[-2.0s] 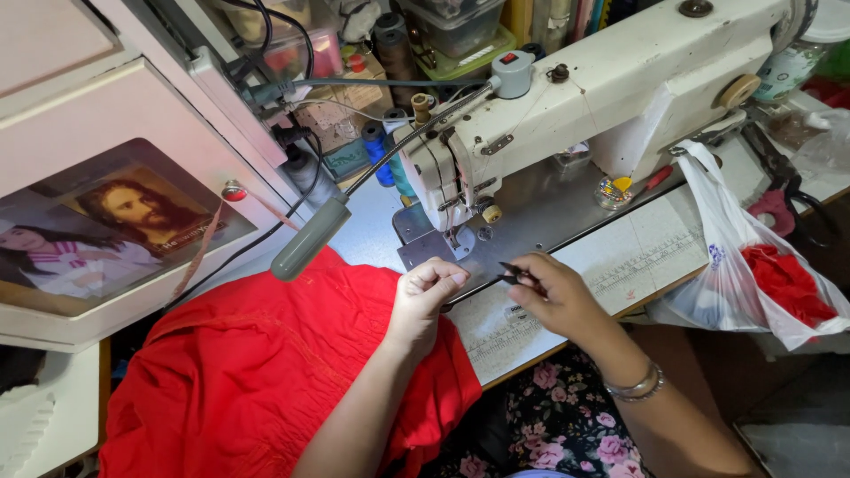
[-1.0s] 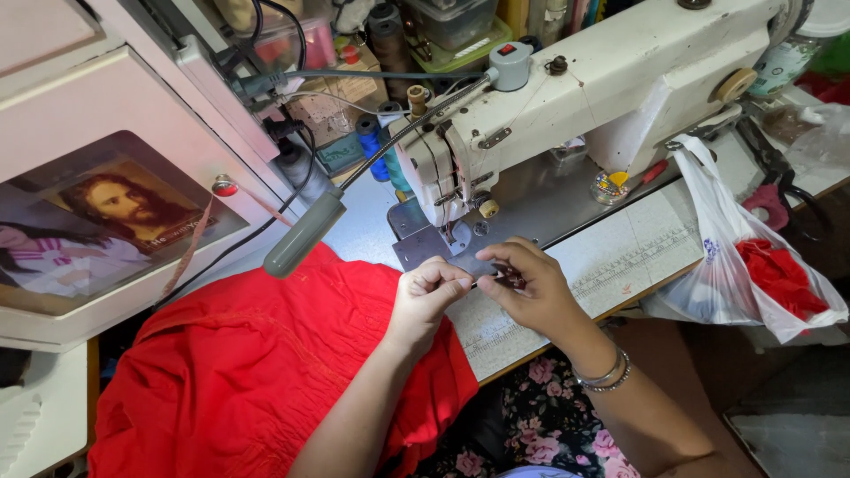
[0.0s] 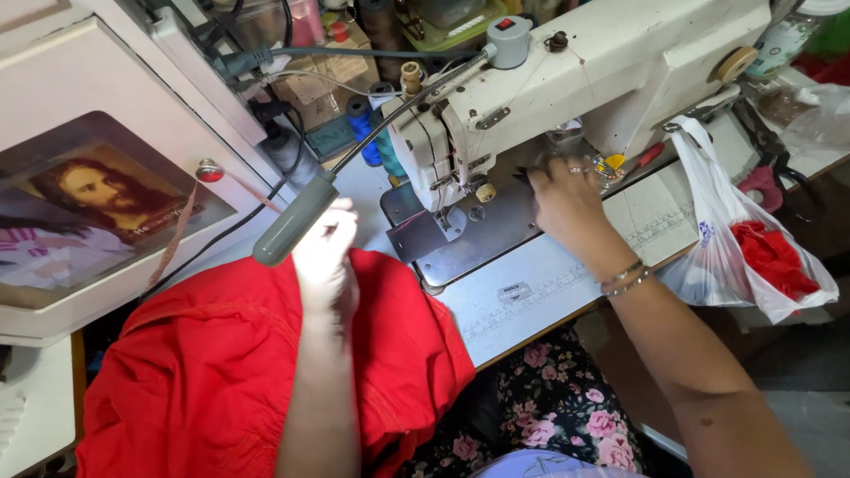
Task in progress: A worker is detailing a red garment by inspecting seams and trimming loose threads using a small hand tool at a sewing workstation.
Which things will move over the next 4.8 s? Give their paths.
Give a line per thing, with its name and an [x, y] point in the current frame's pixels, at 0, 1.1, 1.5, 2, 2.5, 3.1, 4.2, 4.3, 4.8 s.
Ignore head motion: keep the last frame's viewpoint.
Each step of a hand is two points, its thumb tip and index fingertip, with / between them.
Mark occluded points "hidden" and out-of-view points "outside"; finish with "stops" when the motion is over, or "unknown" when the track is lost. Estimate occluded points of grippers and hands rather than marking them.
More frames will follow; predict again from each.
red thread snips with black blades: [529, 177] [553, 181] [553, 181] [553, 181] [553, 181] [553, 181] [441, 262] [429, 271] [406, 272]
left hand: [354, 219]/[353, 219] [339, 212]/[335, 212] [343, 214]/[340, 215] [352, 216]/[351, 216] [358, 220]/[355, 220] [361, 218]/[359, 215] [358, 209]/[351, 203] stops
right hand: [539, 200]/[532, 181] [622, 172]/[624, 174] [522, 255]/[508, 235] [459, 337]/[454, 284] [642, 281]/[623, 270] [585, 256]/[574, 244] [457, 277]/[447, 275] [448, 279]/[438, 272] [422, 281]/[415, 271]

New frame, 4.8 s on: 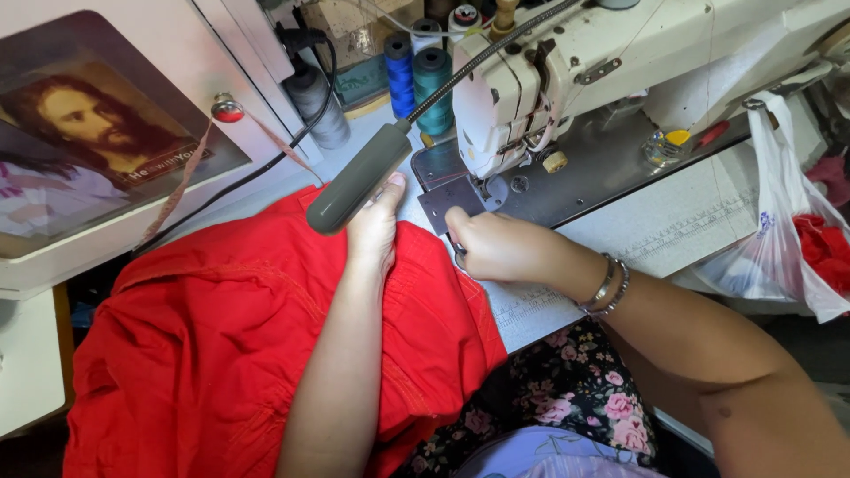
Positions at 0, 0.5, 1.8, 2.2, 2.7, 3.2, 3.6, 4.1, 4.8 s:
red thread snips with black blades: [456, 244] hidden [563, 212] [595, 200] stops
left hand: [404, 169]/[396, 164] [402, 177]/[400, 177] [422, 185]/[420, 183] [427, 186]/[425, 178] [471, 189]/[470, 188] [474, 191]/[474, 193] [473, 188]/[472, 189] [475, 189]/[475, 192] [478, 193]/[479, 191]
right hand: [475, 256]/[463, 244] [466, 251]/[458, 243] [582, 221]/[578, 224] outside [606, 231]/[597, 217] [495, 195]/[500, 185] [487, 195]/[496, 188] [490, 198]/[492, 190] [491, 207]/[493, 204]

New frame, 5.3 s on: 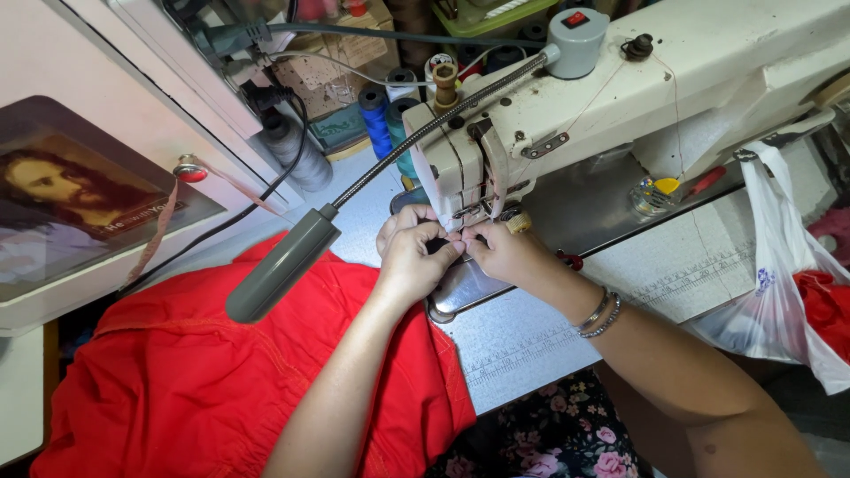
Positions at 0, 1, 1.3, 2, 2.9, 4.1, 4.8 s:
right hand: [464, 251]/[470, 248] [452, 234]/[475, 227] [453, 231]/[474, 223] [455, 234]/[483, 232] [459, 237]/[481, 232] [459, 238]/[478, 222] [459, 230]/[476, 219]

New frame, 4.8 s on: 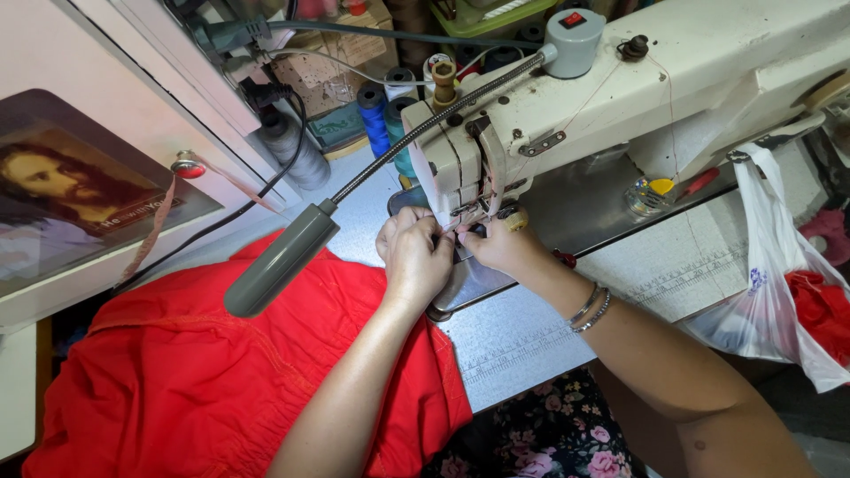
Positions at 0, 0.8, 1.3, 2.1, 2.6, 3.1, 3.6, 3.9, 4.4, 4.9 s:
right hand: [458, 231]/[476, 220] [460, 236]/[480, 236] [460, 236]/[482, 235] [463, 234]/[479, 227] [464, 231]/[476, 221] [463, 229]/[473, 222] [466, 232]/[475, 227] [465, 222]/[470, 219] [501, 212]/[509, 214] [529, 183]/[532, 187]

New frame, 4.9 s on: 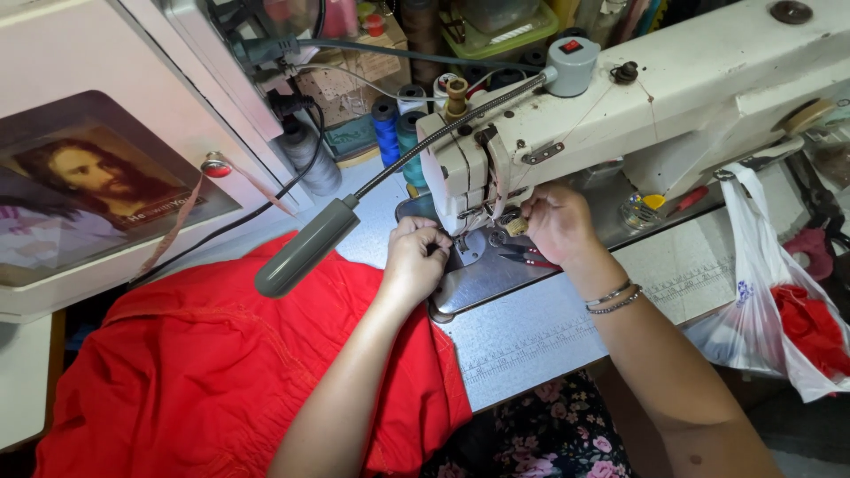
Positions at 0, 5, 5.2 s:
left hand: [444, 249]/[448, 247] [462, 323]/[465, 319] [453, 322]/[453, 311]
right hand: [532, 195]/[535, 198] [672, 270]/[639, 247] [516, 277]/[510, 259]

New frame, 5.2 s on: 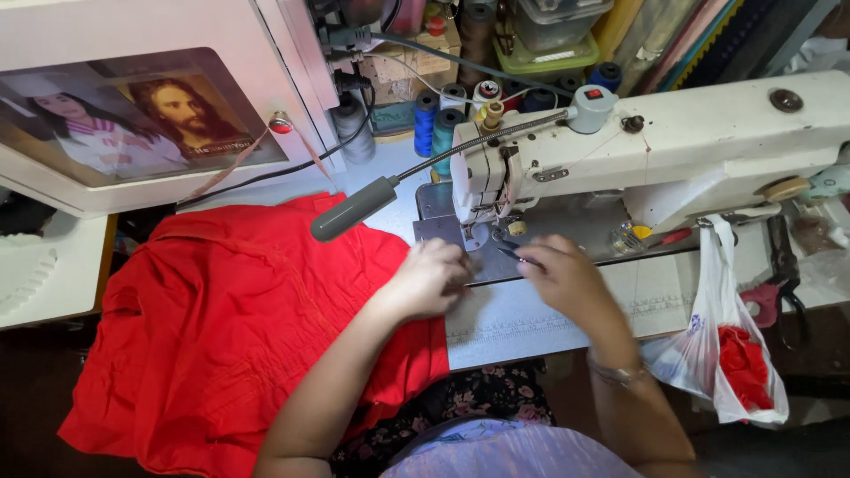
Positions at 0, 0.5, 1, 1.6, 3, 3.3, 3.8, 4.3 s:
left hand: [456, 295]/[458, 285] [382, 234]/[380, 223] [382, 234]/[376, 230] [383, 235]/[372, 237] [452, 247]/[455, 243] [467, 242]/[470, 236] [470, 241]/[471, 240] [468, 243]/[467, 243]
right hand: [520, 268]/[519, 251] [461, 239]/[469, 239] [472, 234]/[470, 243] [471, 250]/[481, 232] [475, 234]/[478, 243] [479, 230]/[483, 241] [482, 236]/[481, 239] [480, 240]/[475, 241]

